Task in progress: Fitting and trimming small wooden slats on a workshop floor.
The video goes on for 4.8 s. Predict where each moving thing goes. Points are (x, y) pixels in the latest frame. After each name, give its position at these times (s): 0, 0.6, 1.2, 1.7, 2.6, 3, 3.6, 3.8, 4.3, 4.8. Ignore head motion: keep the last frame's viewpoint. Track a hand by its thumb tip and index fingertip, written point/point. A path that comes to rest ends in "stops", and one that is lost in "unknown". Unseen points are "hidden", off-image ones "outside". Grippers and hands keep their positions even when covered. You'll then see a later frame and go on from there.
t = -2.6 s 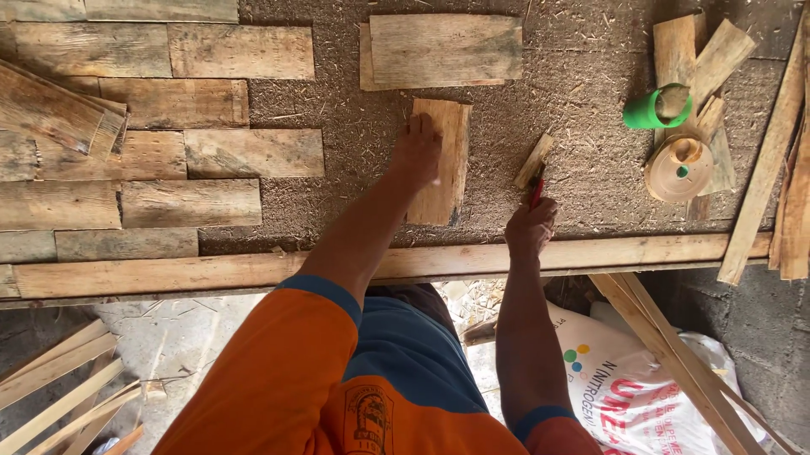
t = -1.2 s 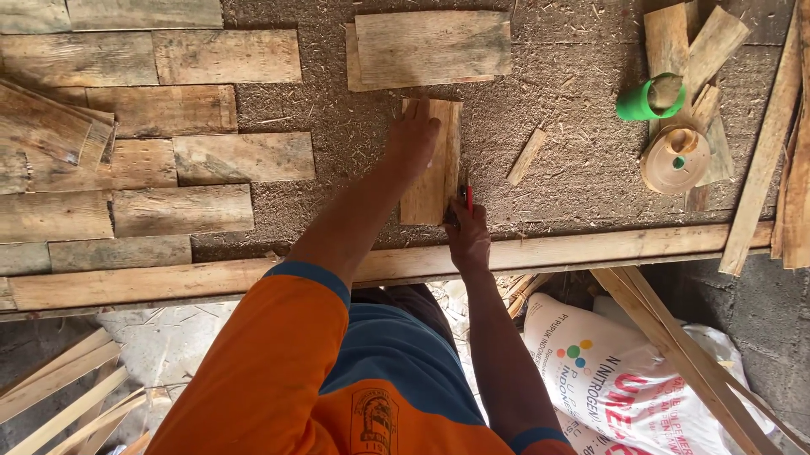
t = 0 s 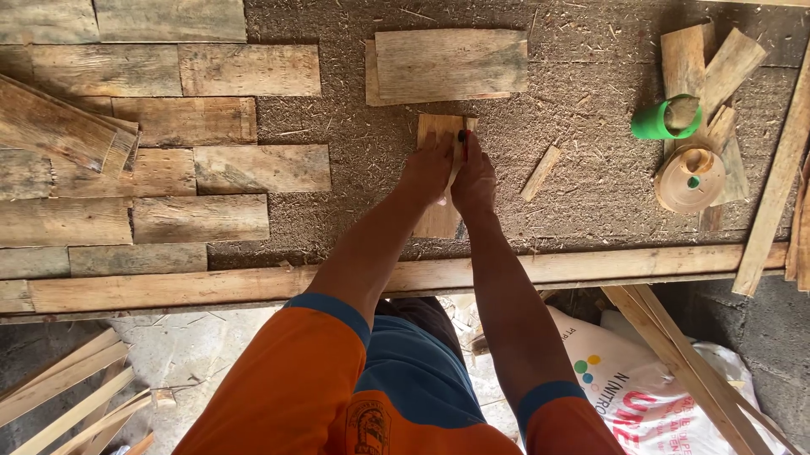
red utility knife: (463, 147) (464, 151) (463, 183) (460, 197) (457, 233) (454, 247) (466, 244) (478, 229) (453, 204) (455, 254)
narrow wooden offcut strip: hidden hidden (465, 179) (465, 179) (465, 179) (465, 179) (465, 179) (476, 176) (491, 171) (491, 171)
left hand: (440, 205)/(449, 145) (441, 193)/(451, 143) (435, 202)/(451, 141) (436, 199)/(464, 151) (437, 196)/(464, 149) (433, 191)/(464, 149) (436, 200)/(465, 150) (433, 200)/(463, 148) (428, 203)/(450, 141) (433, 203)/(450, 144)
right hand: (469, 166)/(474, 131) (463, 178)/(475, 142) (466, 217)/(471, 178) (461, 228)/(467, 193) (456, 264)/(462, 228) (454, 286)/(462, 246) (470, 267)/(471, 241) (484, 260)/(481, 225) (463, 241)/(463, 201) (467, 281)/(461, 250)

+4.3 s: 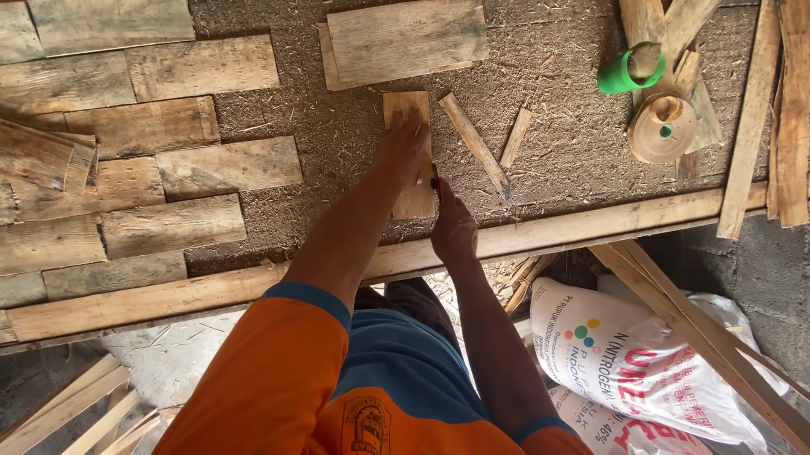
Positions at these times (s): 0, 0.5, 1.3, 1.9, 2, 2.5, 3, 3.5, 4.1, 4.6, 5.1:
red utility knife: (437, 186) (443, 235) (506, 232) stops
smooth tan wooden slat: (409, 155) (410, 156) (408, 165) (392, 160) (389, 165) hidden hidden hidden (373, 193) (372, 195) (366, 188)
mottled tan wooden slat: hidden hidden hidden (395, 158) (393, 162) (375, 186) (382, 186) (386, 190) (406, 182) (406, 181) (390, 190)
left hand: (410, 185)/(424, 120) (415, 185)/(424, 122) (393, 218)/(387, 201) (400, 209)/(389, 214) (391, 209)/(387, 212) (359, 218)/(361, 212) (371, 226)/(369, 213) (372, 226)/(370, 215) (365, 231)/(360, 217) (362, 231)/(358, 218) (379, 223)/(376, 206)
right hand: (448, 218)/(444, 178) (456, 256)/(447, 226) (435, 208)/(440, 204) (414, 225)/(407, 211) (406, 234)/(393, 223) (411, 222)/(410, 202) (407, 220)/(407, 212) (407, 223)/(410, 217) (426, 212)/(426, 205) (425, 210)/(424, 204) (411, 220)/(404, 212)

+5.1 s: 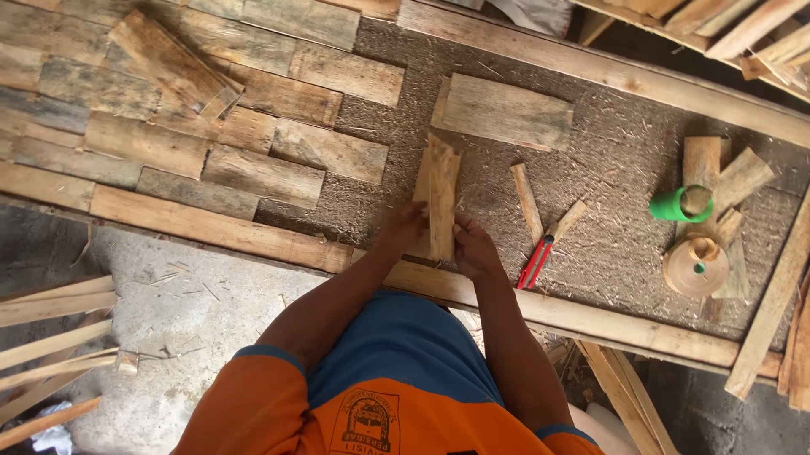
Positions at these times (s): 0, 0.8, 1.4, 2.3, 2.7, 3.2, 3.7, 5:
smooth tan wooden slat: (423, 190) (437, 211) (437, 211) (440, 205) (510, 222) (495, 208) stops
mottled tan wooden slat: (442, 198) (319, 183) (164, 69) stops
narrow wooden offcut strip: (526, 203) (526, 203) (526, 203) (526, 203) (526, 203) (526, 203) (601, 196) (394, 177)
left hand: (426, 217)/(428, 204) (308, 194)/(308, 191) (139, 101)/(134, 119) (432, 207)/(419, 196) (445, 147)/(433, 131) (469, 120)/(453, 109) (463, 160)/(460, 144) (422, 208)/(429, 207)
right hand: (456, 223)/(451, 216) (462, 228)/(471, 210) (459, 242)/(475, 216) (434, 224)/(465, 201) (512, 230)/(527, 223) (517, 214)/(523, 205) (573, 245)/(601, 244) (429, 212)/(428, 208)

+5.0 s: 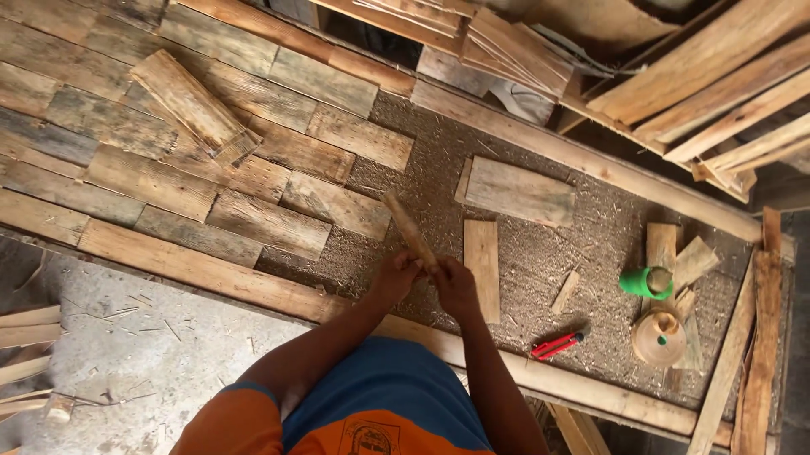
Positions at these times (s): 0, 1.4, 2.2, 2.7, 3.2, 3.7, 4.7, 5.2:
smooth tan wooden slat: (482, 269) (482, 269) (465, 253) (465, 250) (466, 258) (470, 299) (544, 274) (508, 274)
wide grey weathered slat: (520, 192) (520, 192) (520, 192) (510, 179) (512, 198) (473, 228) (457, 266) (457, 270)
left hand: (421, 261)/(427, 260) (351, 73)/(339, 70) (453, 179)/(457, 167) (457, 179)/(474, 141) (468, 181)/(472, 181) (416, 227)/(413, 219) (402, 256)/(401, 252) (407, 272)/(405, 268)
right hand: (432, 266)/(429, 262) (424, 296)/(451, 258) (449, 290)/(482, 263) (449, 287)/(484, 263) (452, 295)/(483, 271) (477, 341)/(498, 307) (537, 302)/(529, 293) (492, 293)/(493, 284)

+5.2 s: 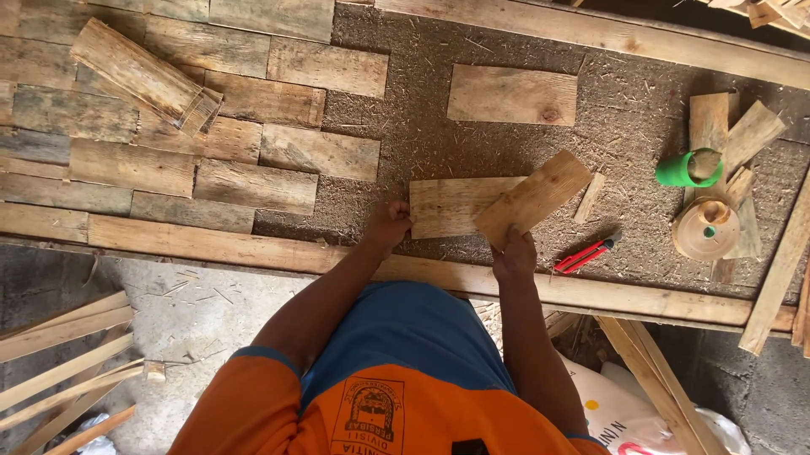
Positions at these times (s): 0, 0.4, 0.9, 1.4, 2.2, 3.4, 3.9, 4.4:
red utility knife: (583, 257) (583, 257) (583, 257) (583, 257) (583, 257) (583, 257) (589, 244) (553, 227)
smooth tan wooden slat: (533, 200) (527, 177) (546, 152) (489, 179) (538, 187) stops
wide grey weathered slat: (470, 207) (471, 194) (465, 187) (469, 178) (474, 181) (420, 159) (408, 163) (421, 183)
left hand: (416, 218)/(413, 215) (428, 233)/(428, 218) (430, 225)/(432, 218) (438, 217)/(435, 214) (433, 219)/(434, 216) (364, 134)/(372, 136) (356, 136)/(369, 135) (372, 157)/(384, 156)
right hand: (514, 225)/(515, 215) (512, 205)/(508, 198) (524, 189)/(522, 183) (486, 215)/(487, 214) (527, 222)/(529, 216) (549, 221)/(559, 215) (573, 248)/(613, 244) (543, 227)/(558, 224)

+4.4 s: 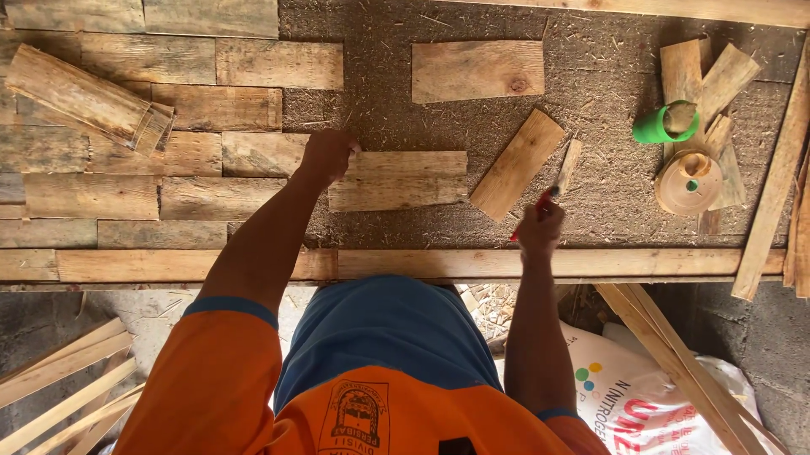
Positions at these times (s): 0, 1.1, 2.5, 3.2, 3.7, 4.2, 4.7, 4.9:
red utility knife: (539, 209) (473, 180) (462, 178) (466, 173) (463, 171) (462, 175) (461, 179) (465, 191)
left hand: (346, 155)/(359, 153) (441, 191)/(455, 170) stops
right hand: (530, 208)/(544, 203) (470, 206)/(480, 164) (466, 211)/(468, 173) (468, 190)/(474, 161) (464, 194)/(471, 163) (465, 203)/(472, 170) (468, 209)/(468, 173) (476, 211)/(468, 181)

